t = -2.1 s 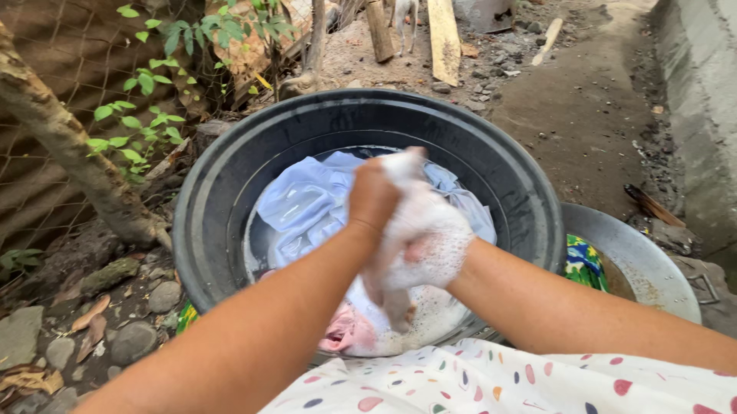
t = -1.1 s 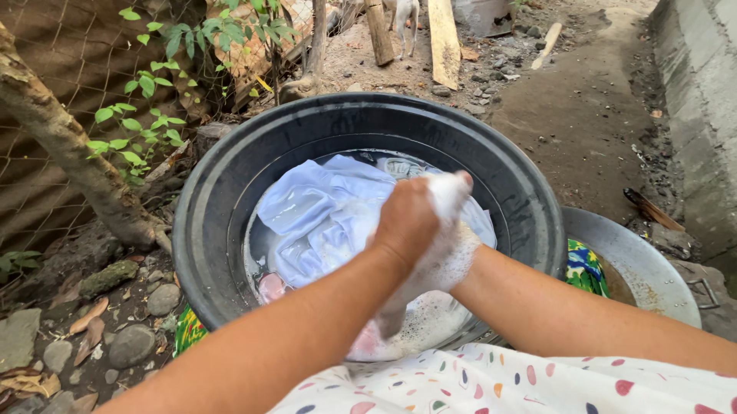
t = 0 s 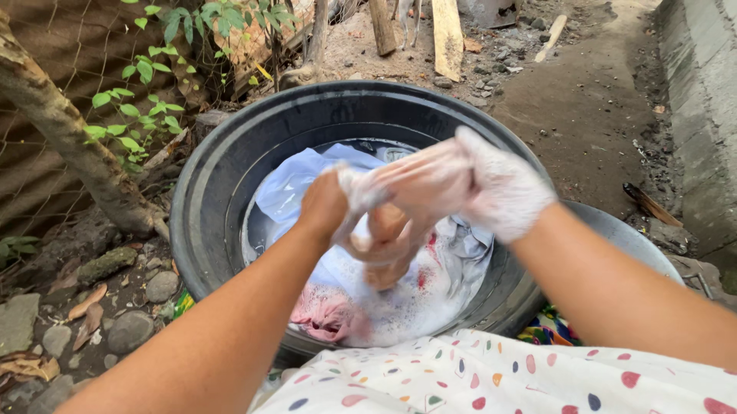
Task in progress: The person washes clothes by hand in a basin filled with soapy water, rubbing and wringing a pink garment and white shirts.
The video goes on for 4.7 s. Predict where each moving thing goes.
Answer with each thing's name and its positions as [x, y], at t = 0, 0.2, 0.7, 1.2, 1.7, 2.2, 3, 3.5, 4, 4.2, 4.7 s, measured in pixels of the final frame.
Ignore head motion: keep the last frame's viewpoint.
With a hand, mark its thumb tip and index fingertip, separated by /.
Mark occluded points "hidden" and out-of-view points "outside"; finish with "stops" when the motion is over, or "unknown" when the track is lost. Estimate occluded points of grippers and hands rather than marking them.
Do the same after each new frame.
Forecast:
pale peach-pink garment: [403, 213] [442, 209] [414, 249] [387, 249] [368, 224] [442, 216] [423, 248] [376, 233] [403, 209] [440, 230] [397, 239]
left hand: [406, 214]/[387, 209] [465, 167]/[458, 185] [431, 171]/[426, 180] [381, 191]/[370, 192] [363, 118]/[362, 131] [470, 147]/[462, 154] [452, 154]/[444, 166] [374, 119]/[379, 117] [389, 158]/[389, 160] [457, 143]/[462, 156] [441, 124]/[431, 140]
right hand: [445, 141]/[430, 148] [416, 180]/[389, 184] [422, 172]/[388, 191] [378, 202]/[375, 207] [375, 182]/[375, 194] [409, 167]/[382, 184] [363, 210]/[356, 225] [371, 177]/[364, 189] [454, 132]/[432, 143] [399, 177]/[377, 193] [378, 275]/[379, 261]

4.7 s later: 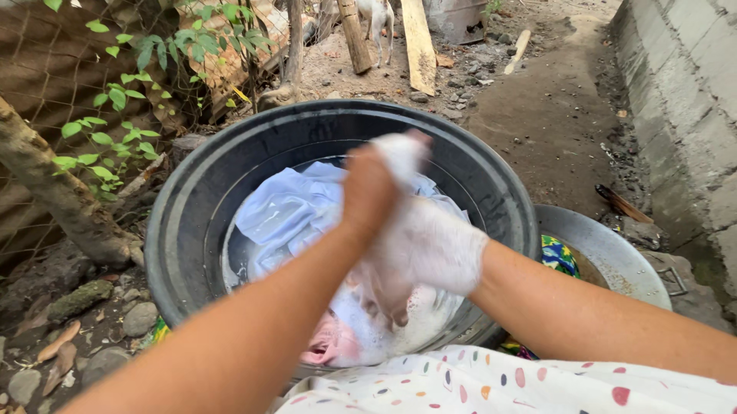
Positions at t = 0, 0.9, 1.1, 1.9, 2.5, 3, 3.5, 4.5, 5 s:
pale peach-pink garment: [389, 259] [430, 224] [388, 264] [379, 254] [380, 223] [413, 227] [374, 265] [374, 258] [361, 253]
left hand: [428, 143]/[418, 159] [445, 176]/[439, 181] [435, 147]/[428, 180] [379, 153]/[399, 178] [391, 179]/[380, 193] [440, 128]/[425, 151] [387, 145]/[380, 171] [376, 154]/[382, 185] [361, 141]/[369, 169]
right hand: [371, 297]/[372, 282] [424, 169]/[399, 175] [397, 200]/[375, 209] [373, 214]/[371, 206] [416, 129]/[405, 149] [383, 176]/[370, 189] [360, 204]/[347, 217] [380, 224]/[372, 241] [369, 207]/[347, 211]

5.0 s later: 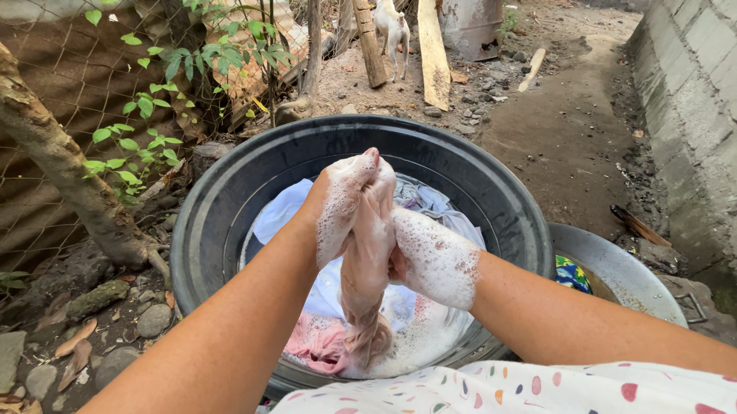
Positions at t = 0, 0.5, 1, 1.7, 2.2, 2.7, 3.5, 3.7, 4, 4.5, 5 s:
pale peach-pink garment: [368, 259] [375, 264] [372, 268] [371, 265] [373, 257] [381, 250] [382, 289] [379, 291] [383, 280] [371, 260] [389, 244]
left hand: [373, 151]/[379, 178] [372, 157]/[381, 185] [403, 182]/[413, 181] [399, 162]/[415, 155] [386, 157]/[403, 151] [373, 173]/[380, 177] [419, 153]/[412, 190] [424, 165]/[419, 188] [392, 191]/[391, 200] [357, 134]/[363, 147] [399, 220]/[382, 229]
right hand: [378, 215]/[356, 218] [378, 259]/[372, 278] [380, 211]/[361, 221] [382, 225]/[361, 243] [384, 213]/[359, 228] [409, 184]/[386, 195] [376, 212]/[356, 225] [369, 220]/[355, 233] [371, 219]/[362, 232] [374, 232]/[367, 242] [421, 168]/[408, 184]

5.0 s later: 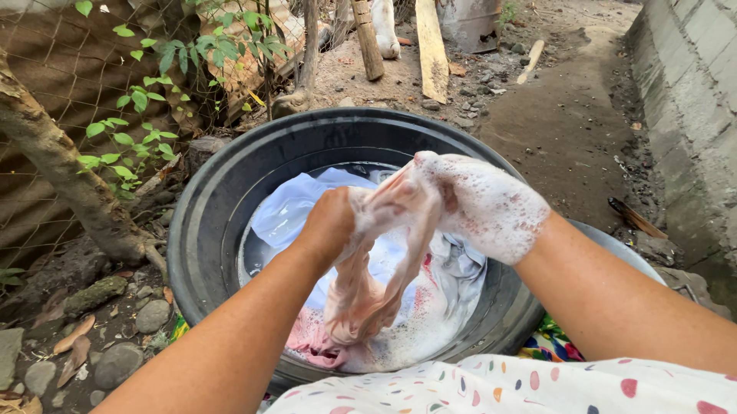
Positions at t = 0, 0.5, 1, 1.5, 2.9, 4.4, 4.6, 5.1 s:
pale peach-pink garment: [386, 236] [383, 226] [409, 250] [398, 275] [395, 279] [367, 253] [382, 234] [414, 262]
left hand: [396, 212]/[378, 221] [398, 188]/[384, 194] [453, 171]/[441, 189] [438, 190]/[437, 189] [440, 172]/[438, 186] [365, 136]/[368, 152] [378, 177]/[377, 197] [466, 163]/[453, 191]
right hand: [418, 159]/[404, 175] [432, 159]/[414, 178] [382, 195]/[371, 211] [372, 212]/[366, 228] [360, 246]/[362, 260] [370, 217]/[370, 233] [425, 127]/[413, 148] [388, 223]/[386, 242]

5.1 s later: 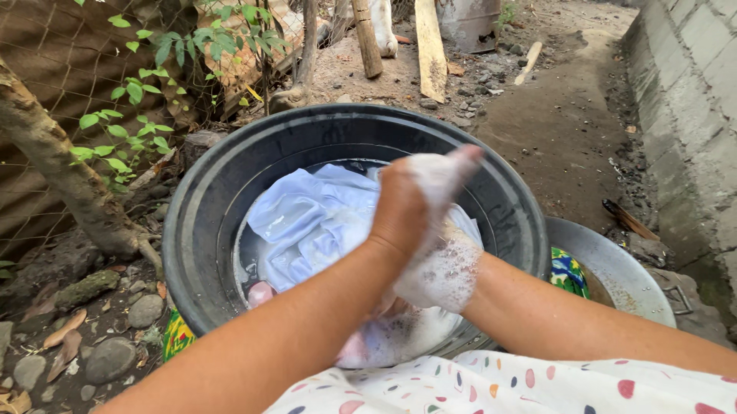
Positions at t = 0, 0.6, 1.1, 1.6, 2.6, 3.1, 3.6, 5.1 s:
pale peach-pink garment: [415, 259] [382, 290] [382, 293] [374, 293] [387, 298] [389, 298] [374, 295] [379, 273]
left hand: [469, 160]/[454, 188] [426, 164]/[419, 188] [430, 168]/[425, 189] [420, 165]/[414, 192] [439, 176]/[431, 201] [445, 180]/[436, 205] [391, 198]/[386, 208] [382, 174]/[379, 198]
right hand: [389, 219]/[386, 238] [377, 221]/[375, 240] [376, 225]/[374, 243] [375, 227]/[372, 245] [371, 228]/[369, 245] [372, 228]/[370, 245] [375, 231]/[373, 247] [395, 212]/[380, 226]

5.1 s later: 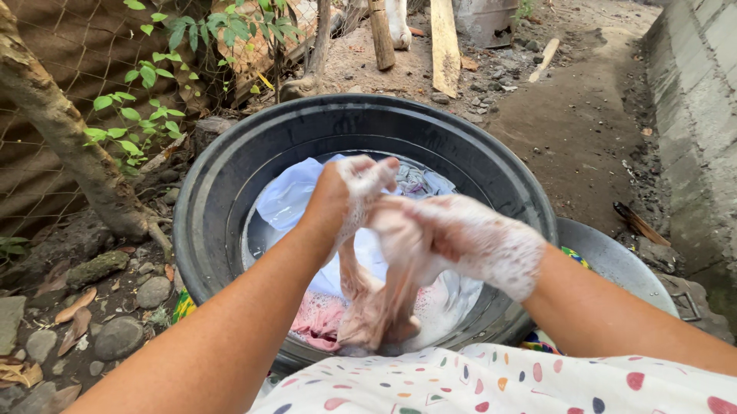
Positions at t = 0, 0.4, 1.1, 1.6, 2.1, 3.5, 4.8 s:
pale peach-pink garment: [389, 265] [405, 258] [393, 287] [397, 295] [385, 277] [396, 266] [443, 203]
left hand: [397, 166]/[392, 190] [398, 195]/[396, 207] [450, 166]/[440, 201] [465, 177]/[452, 203] [418, 167]/[405, 185] [391, 216]/[381, 222] [442, 180]/[456, 188]
right hand: [408, 205]/[393, 218] [455, 165]/[440, 183] [394, 213]/[381, 229] [391, 212]/[377, 229] [381, 223]/[372, 234] [400, 237]/[394, 253] [462, 141]/[428, 149]

